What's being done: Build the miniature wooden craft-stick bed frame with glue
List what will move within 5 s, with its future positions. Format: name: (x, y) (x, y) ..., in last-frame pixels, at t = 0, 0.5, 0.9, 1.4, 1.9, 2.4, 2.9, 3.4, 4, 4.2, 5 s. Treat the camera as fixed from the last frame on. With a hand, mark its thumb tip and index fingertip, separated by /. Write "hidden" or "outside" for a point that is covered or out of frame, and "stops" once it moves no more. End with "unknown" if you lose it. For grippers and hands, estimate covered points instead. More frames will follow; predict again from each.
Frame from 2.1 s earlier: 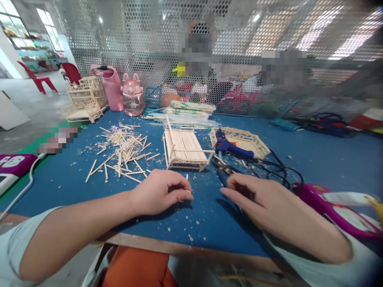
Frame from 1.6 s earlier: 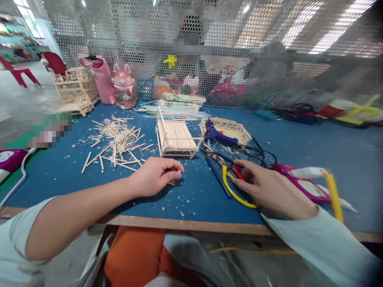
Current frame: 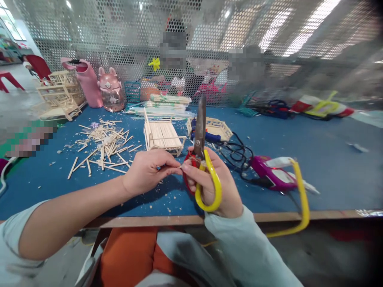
scissors with red and yellow handles: (200, 155) (193, 155) (197, 153) (194, 157) (176, 164) (176, 164) (177, 166) stops
tiny wooden stick piece: (181, 167) (175, 167) (175, 166) (173, 159) (160, 155) (162, 158) (162, 159) (162, 157) (160, 155) (160, 158) (161, 159)
left hand: (182, 168)/(179, 170) (176, 168)/(178, 169) (174, 167)/(173, 165) (170, 160)/(172, 161) (167, 150)/(165, 154) (170, 155)/(167, 158) (171, 158)/(169, 160) (169, 155)/(169, 161) (161, 155)/(166, 160) (160, 157)/(166, 157) (164, 157)/(169, 165)
right hand: (179, 164)/(187, 151) (175, 165)/(185, 150) (178, 163)/(187, 148) (176, 164)/(183, 151) (155, 182)/(169, 156) (157, 181)/(171, 153) (158, 181)/(169, 158) (161, 178)/(167, 162) (162, 177)/(167, 163) (158, 182)/(169, 161) (163, 175)/(167, 164)

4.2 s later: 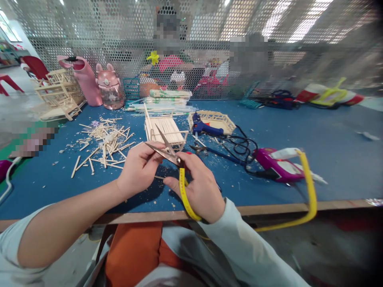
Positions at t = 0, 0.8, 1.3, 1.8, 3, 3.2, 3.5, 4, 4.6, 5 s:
scissors with red and yellow handles: (181, 163) (180, 163) (230, 172) (219, 157) (202, 154) stops
blue hot glue gun: (203, 127) (203, 127) (203, 127) (203, 127) (219, 101) (209, 121) (194, 134) (195, 134) (197, 134) (235, 102)
left hand: (162, 153)/(168, 152) (167, 153)/(172, 160) (164, 154)/(162, 163) (172, 170)/(168, 182) (157, 160)/(158, 165) (149, 153)/(151, 162) (150, 153)/(153, 163) (150, 151)/(152, 161) (152, 153)/(154, 162) (157, 158)/(157, 164)
right hand: (162, 178)/(172, 157) (167, 170)/(170, 159) (228, 187)/(227, 167) (224, 155)/(216, 148) (218, 108)/(217, 122) (206, 129)/(206, 137) (195, 144)/(188, 139) (195, 142)/(188, 136) (195, 142)/(187, 139) (228, 109)/(224, 109)

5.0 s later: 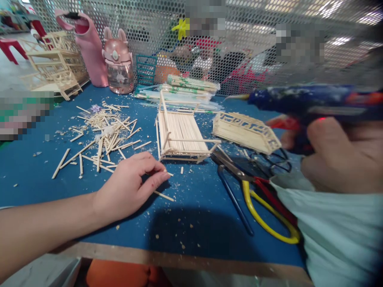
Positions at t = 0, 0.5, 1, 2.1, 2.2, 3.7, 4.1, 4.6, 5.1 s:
blue hot glue gun: (311, 106) (245, 130) (250, 128) stops
tiny wooden stick piece: (167, 171) (172, 178) (172, 181) (170, 151) (170, 151) (166, 150) stops
left hand: (167, 173)/(165, 179) (169, 176)/(172, 187) (171, 177)/(168, 197) (160, 155)/(165, 149) (160, 156)/(165, 149) (160, 156)/(165, 149) (159, 155)/(165, 148) (160, 156)/(165, 149) (152, 151)/(159, 141)
right hand: (294, 116)/(279, 115) (252, 127)/(252, 115) (173, 178)/(171, 184) (174, 150)/(176, 155) (175, 151)/(176, 156) (178, 145)/(167, 106) (181, 144)/(168, 111) (174, 146)/(166, 112) (188, 137)/(179, 102)

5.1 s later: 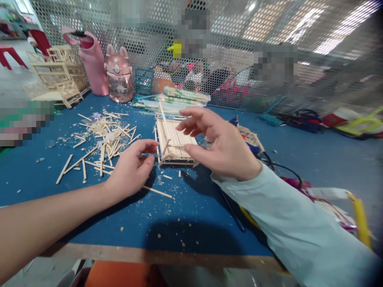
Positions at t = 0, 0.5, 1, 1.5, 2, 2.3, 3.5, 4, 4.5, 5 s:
short wooden stick piece: (180, 174) (175, 168) (171, 162) (177, 155) (171, 158) (168, 159) (168, 151) (172, 154) (166, 154) (167, 150)
left hand: (153, 156)/(159, 147) (118, 104)/(119, 98) (141, 120)/(142, 119) (153, 135)/(152, 137) (170, 155)/(165, 165) (168, 154)/(162, 167) (168, 151)/(164, 153) (167, 151)/(164, 153) (166, 151)/(164, 154) (163, 150)/(165, 147)
right hand: (186, 143)/(178, 113) (174, 177)/(174, 177) (171, 166)/(167, 168) (181, 159)/(174, 156) (173, 162)/(169, 160) (171, 162)/(170, 163) (170, 154)/(170, 159) (180, 156)/(176, 155) (168, 158)/(171, 158) (172, 155)/(171, 156)

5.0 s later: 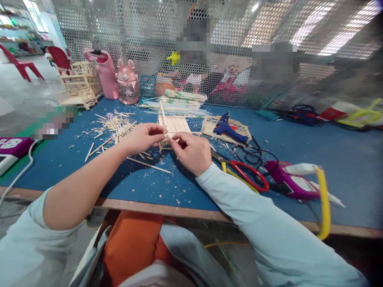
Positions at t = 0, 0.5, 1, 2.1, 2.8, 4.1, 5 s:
short wooden stick piece: (168, 137) (166, 153) hidden hidden hidden hidden (176, 165)
thin wooden stick piece: hidden hidden hidden (153, 157) (166, 137) (167, 135) (165, 130)
left hand: (165, 136)/(166, 135) (160, 155)/(152, 161) (149, 155)/(150, 155) (150, 149)/(153, 153) (168, 140)/(167, 137) (168, 138)/(167, 141) (165, 135)/(162, 139)
right hand: (172, 140)/(172, 142) (169, 154)/(169, 155) (177, 159)/(170, 159) (157, 157)/(157, 158) (170, 140)/(168, 141) (170, 138)/(166, 138) (179, 132)/(176, 135)

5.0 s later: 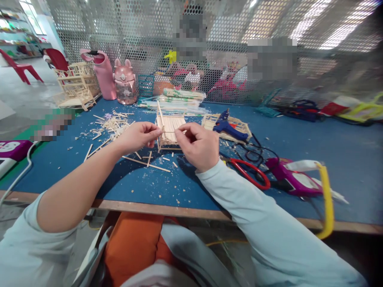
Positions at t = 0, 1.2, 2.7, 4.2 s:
scissors with red and yellow handles: (229, 162) (255, 171) (199, 167) (202, 167)
thin wooden stick piece: (163, 130) hidden (184, 157) (188, 150)
left hand: (163, 135)/(160, 139) (179, 158)/(177, 162) (195, 155)/(185, 163) (193, 151)/(185, 165)
right hand: (176, 131)/(174, 135) (239, 181)/(238, 164) (195, 175)/(185, 160) (185, 182)/(182, 160)

